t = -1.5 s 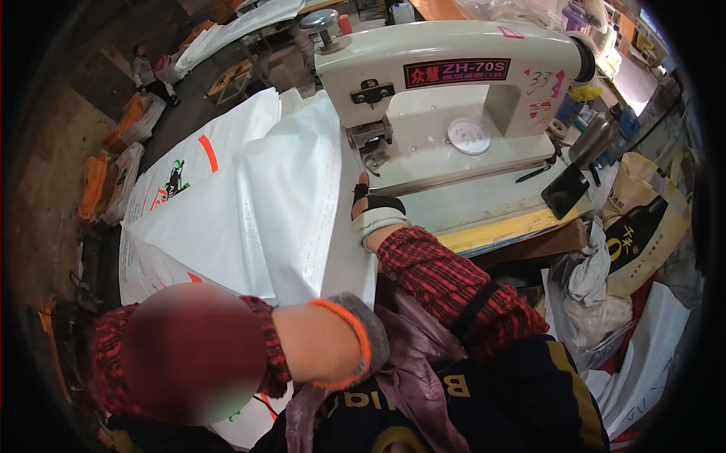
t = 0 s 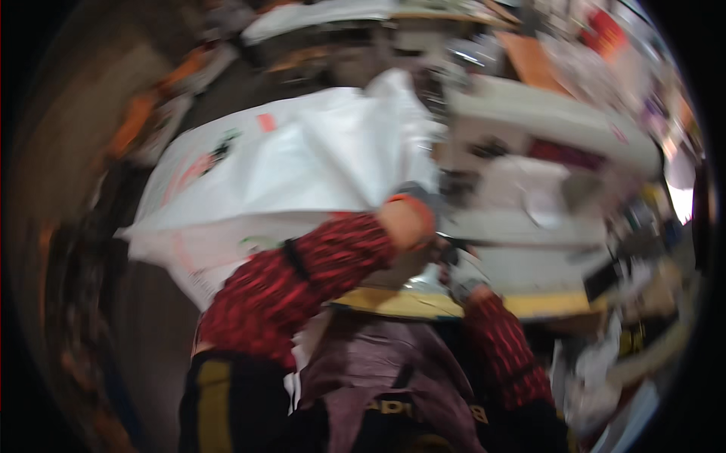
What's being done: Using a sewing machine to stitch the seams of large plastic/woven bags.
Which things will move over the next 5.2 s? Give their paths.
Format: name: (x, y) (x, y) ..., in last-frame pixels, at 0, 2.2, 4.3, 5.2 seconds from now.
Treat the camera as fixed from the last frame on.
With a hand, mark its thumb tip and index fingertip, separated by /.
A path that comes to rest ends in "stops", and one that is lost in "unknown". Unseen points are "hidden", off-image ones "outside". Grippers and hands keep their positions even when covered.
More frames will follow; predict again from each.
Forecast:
white printed woven bag: (295, 198) (209, 215) (215, 213) (171, 199)
left hand: (406, 239)/(408, 233) (147, 262)/(156, 253) (146, 233)/(139, 234) (224, 271)/(231, 268)
right hand: (449, 241)/(443, 251) (347, 234)/(347, 230) (368, 265)/(363, 256) (374, 271)/(364, 257)

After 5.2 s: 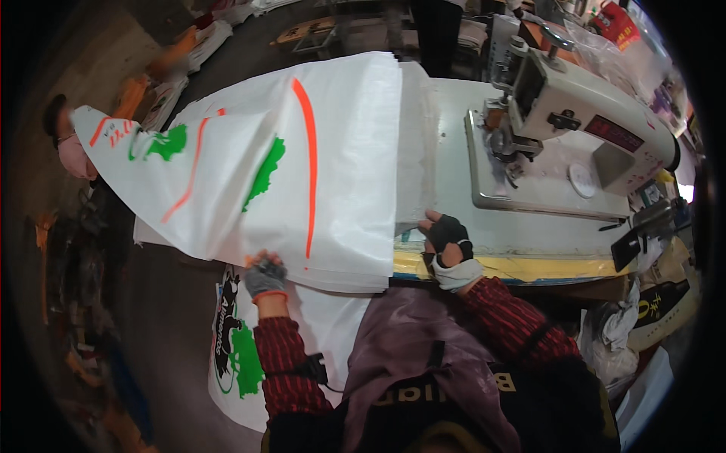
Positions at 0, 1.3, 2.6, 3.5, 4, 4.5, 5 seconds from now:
white printed woven bag: (306, 170) (327, 201) (366, 213) (372, 197) (369, 192) (359, 186) (378, 212)
left hand: (251, 250)/(259, 246) (287, 236)/(284, 218) (463, 93)/(452, 99) (401, 159)/(386, 149) (432, 347)/(436, 336) (460, 336)/(462, 324) (470, 364)/(470, 352)
right hand: (435, 241)/(426, 226) (430, 270)/(430, 252) (478, 290)/(482, 276) (478, 260)/(475, 244) (485, 279)/(481, 269) (477, 207)/(475, 210) (486, 239)/(495, 206)

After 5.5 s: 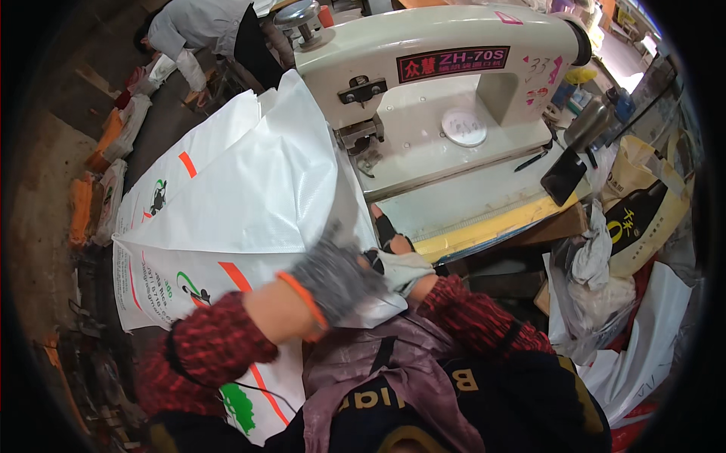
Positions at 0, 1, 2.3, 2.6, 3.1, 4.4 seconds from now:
white printed woven bag: (255, 226) (176, 181) (86, 377) (201, 304) (227, 395) (258, 384)
left hand: (351, 289)/(363, 285) (322, 162)/(321, 158) (203, 329)/(205, 325) outside (283, 452)/(286, 446) (339, 446)/outside
right hand: (372, 265)/(368, 236) (380, 202)/(373, 198) outside (288, 41)/(279, 30) (277, 318)/(276, 307) (323, 296)/(323, 288)

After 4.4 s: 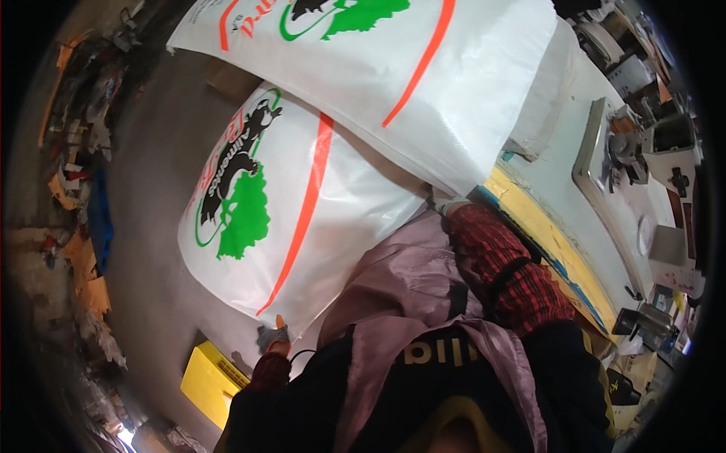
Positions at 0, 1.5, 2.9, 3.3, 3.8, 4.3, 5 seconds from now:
white printed woven bag: (284, 210) (585, 391) stops
white printed woven bag: (380, 51) (380, 51) (411, 44) (442, 55) (437, 98) (450, 75) (465, 93)
left hand: (283, 322)/(256, 327) (495, 121)/(505, 80) (583, 3)/(564, 14) unknown
right hand: (426, 187)/(428, 179) (446, 213)/(446, 211) (563, 197)/(566, 180) (566, 234)/(564, 220) (542, 304)/(554, 285) (575, 196)/(592, 166) (559, 259)/(568, 233)

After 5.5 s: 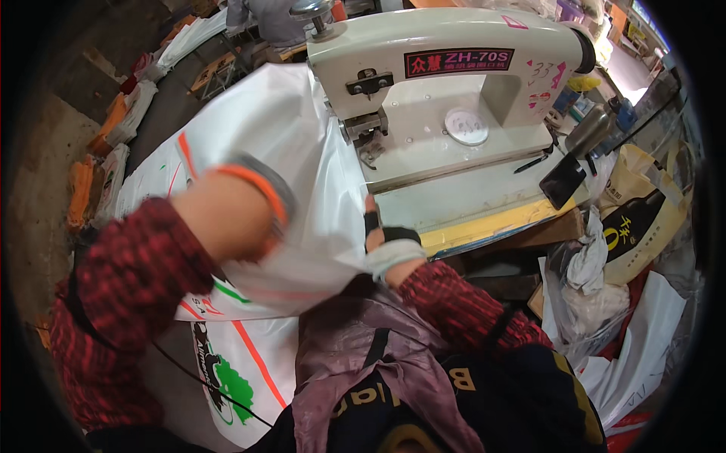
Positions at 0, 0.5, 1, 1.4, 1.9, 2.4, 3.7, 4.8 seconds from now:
white printed woven bag: (255, 204) (256, 225) (266, 228) (265, 230) (254, 237) (253, 220) (237, 217) (134, 251)
left hand: (307, 311)/(297, 305) (363, 335)/(364, 330) (336, 342)/(331, 330) (360, 355)/(367, 335) (302, 227)/(306, 208) (282, 292)/(276, 266) (359, 276)/(363, 268) (133, 286)/(137, 285)
right hand: (366, 248)/(371, 211) (369, 262)/(360, 236) (357, 208)/(366, 201) (359, 232)/(358, 212) (378, 263)/(373, 232) (372, 253)/(369, 233) (354, 213)/(372, 212) (220, 182)/(200, 160)

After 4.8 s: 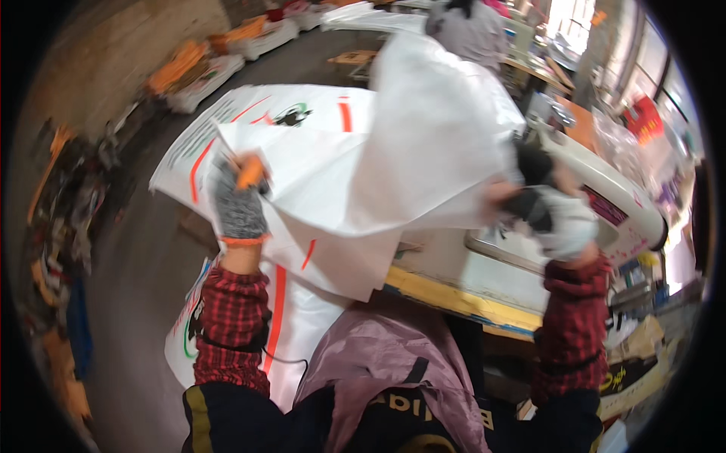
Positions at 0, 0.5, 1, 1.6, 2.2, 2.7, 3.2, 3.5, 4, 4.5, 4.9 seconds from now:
white printed woven bag: (380, 159) (288, 157) (221, 269) (241, 324) (254, 324) (284, 351) stops
white printed woven bag: (289, 125) (289, 125) (289, 125) (289, 125) (289, 125) (289, 125) (311, 194) (321, 201) (305, 205) (298, 192) (348, 236)
left hand: (265, 176)/(270, 180) (232, 249)/(232, 250) (139, 353)/(147, 335) (240, 425)/(230, 419) (292, 419)/(282, 404) (352, 266)/(348, 250) (385, 207)/(385, 210) (334, 206)/(333, 208) (402, 163)/(385, 141) (395, 28)/(389, 18) (478, 154)/(460, 157)
right hand: (510, 185)/(504, 160) (602, 60)/(589, 55) (410, 155)/(411, 147) (360, 296)/(371, 295) (355, 287)/(362, 288) (378, 308)/(380, 307) (407, 280)/(407, 271) (426, 235)/(454, 227) (444, 229)/(447, 221) (406, 233)/(403, 230) (450, 316)/(456, 308)

